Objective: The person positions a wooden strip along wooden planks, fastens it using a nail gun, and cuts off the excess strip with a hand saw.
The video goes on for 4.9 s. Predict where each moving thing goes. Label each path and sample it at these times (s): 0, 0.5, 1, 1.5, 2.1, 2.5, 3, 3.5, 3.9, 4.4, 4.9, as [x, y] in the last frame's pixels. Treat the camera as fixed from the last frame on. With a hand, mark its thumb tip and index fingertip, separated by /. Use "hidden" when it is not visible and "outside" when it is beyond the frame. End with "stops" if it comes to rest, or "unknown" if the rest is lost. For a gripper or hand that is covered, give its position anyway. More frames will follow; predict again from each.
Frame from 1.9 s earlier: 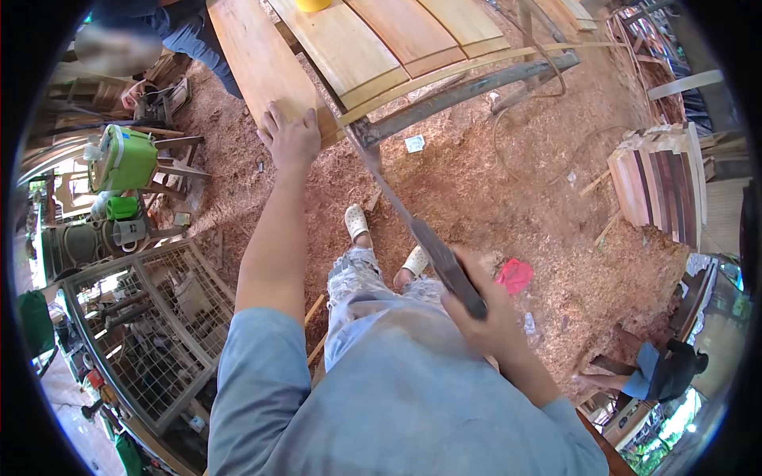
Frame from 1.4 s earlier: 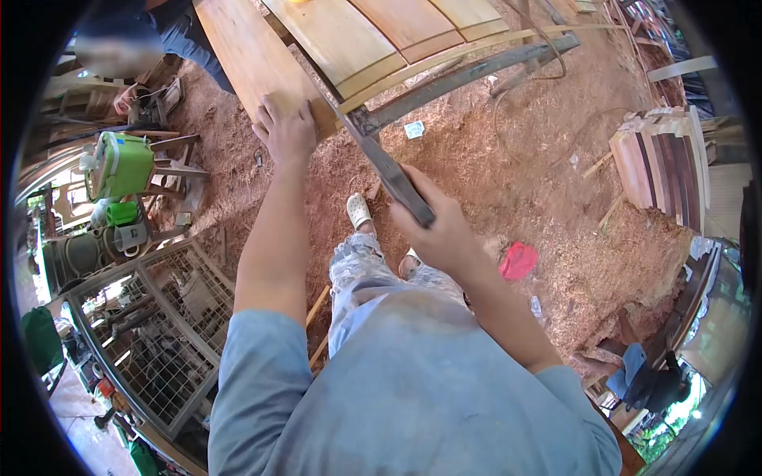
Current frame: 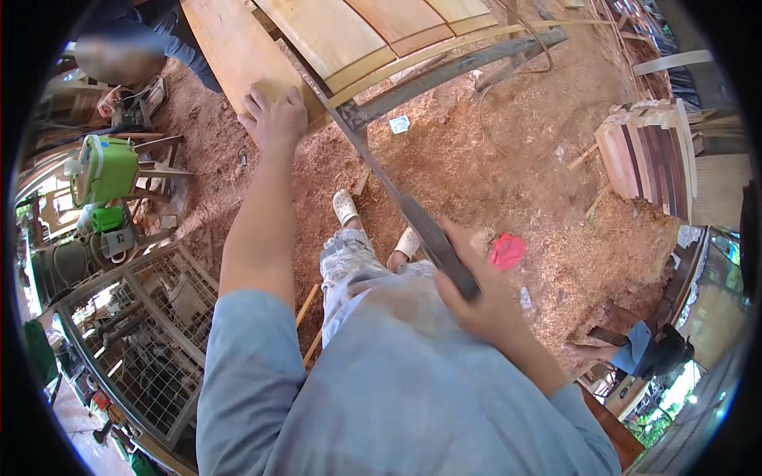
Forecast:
hand saw: [393, 190] [381, 192] [348, 121] [363, 131] [378, 135] [370, 134] [529, 240] [560, 43] outside outside outside
long thin wooden strip: [431, 50] [431, 50] [431, 50] [431, 50] [431, 50] [431, 50] [450, 47] [454, 60] [452, 36] [419, 39] [415, 45]
left hand: [293, 84]/[279, 89] [294, 86]/[279, 91] [360, 69]/[337, 52] [367, 101]/[355, 72] [359, 96]/[347, 67] [359, 92]/[349, 67] [368, 89]/[362, 82] [386, 109]/[367, 123] [388, 80]/[378, 80] [382, 60]/[367, 62] [330, 46]/[318, 47]
right hand: [440, 273]/[447, 216] [451, 285]/[456, 227] [380, 187]/[386, 138] [394, 204]/[398, 150] [404, 216]/[406, 166] [396, 210]/[396, 157] [536, 288]/[537, 273] [587, 141]/[563, 138] [546, 18]/[528, 21] outside outside/[511, 1]

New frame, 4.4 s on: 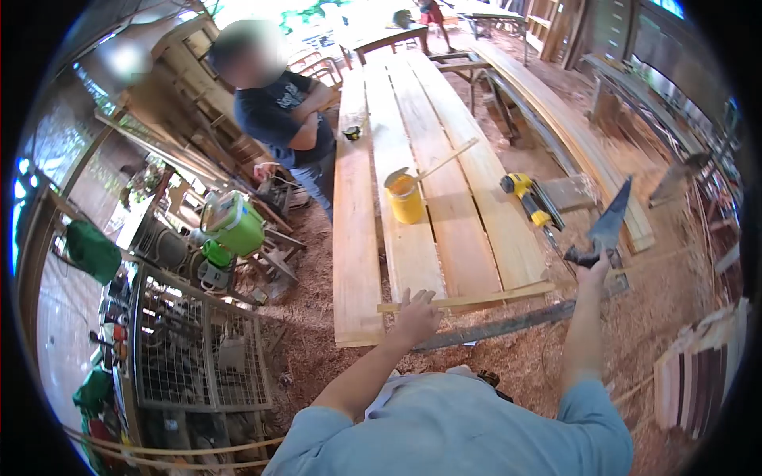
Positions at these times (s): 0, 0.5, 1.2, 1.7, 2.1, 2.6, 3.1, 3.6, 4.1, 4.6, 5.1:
left hand: [440, 311]/[432, 307] [401, 296]/[395, 291] [311, 277]/[323, 277] [335, 263]/[324, 252] [357, 297]/[378, 307] [379, 281]/[396, 291] [388, 275]/[402, 288] [391, 261]/[406, 272] [313, 275]/[314, 279] [343, 242]/[342, 239] [360, 238]/[361, 232]
right hand: [604, 242]/[593, 239] [593, 245]/[583, 251] [492, 289]/[494, 285] [400, 344]/[406, 339] [422, 393]/[427, 392] [364, 444]/[377, 446] [362, 354]/[388, 348] [349, 356]/[356, 361] [399, 342]/[397, 342] [341, 352]/[343, 355] [395, 339]/[412, 354]

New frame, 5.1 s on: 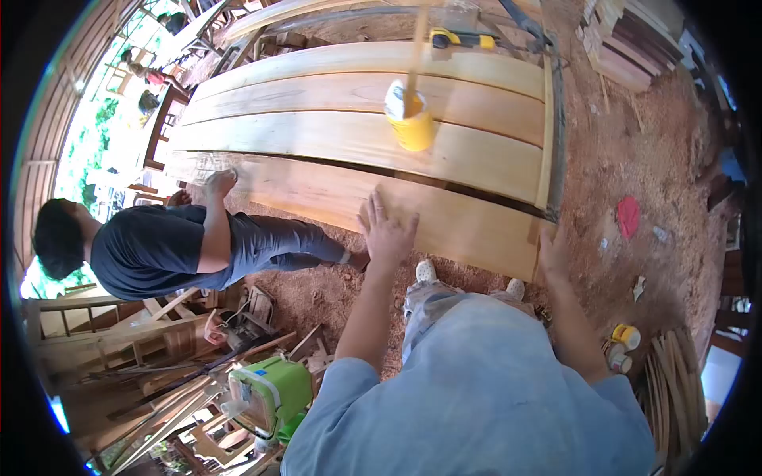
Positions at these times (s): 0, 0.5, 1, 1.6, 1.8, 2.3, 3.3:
left hand: [415, 212]/[396, 215] [346, 160]/[331, 167] [349, 159]/[331, 167] stops
right hand: [546, 224]/[560, 217] [557, 252]/[548, 251] [546, 278]/[546, 275] stops

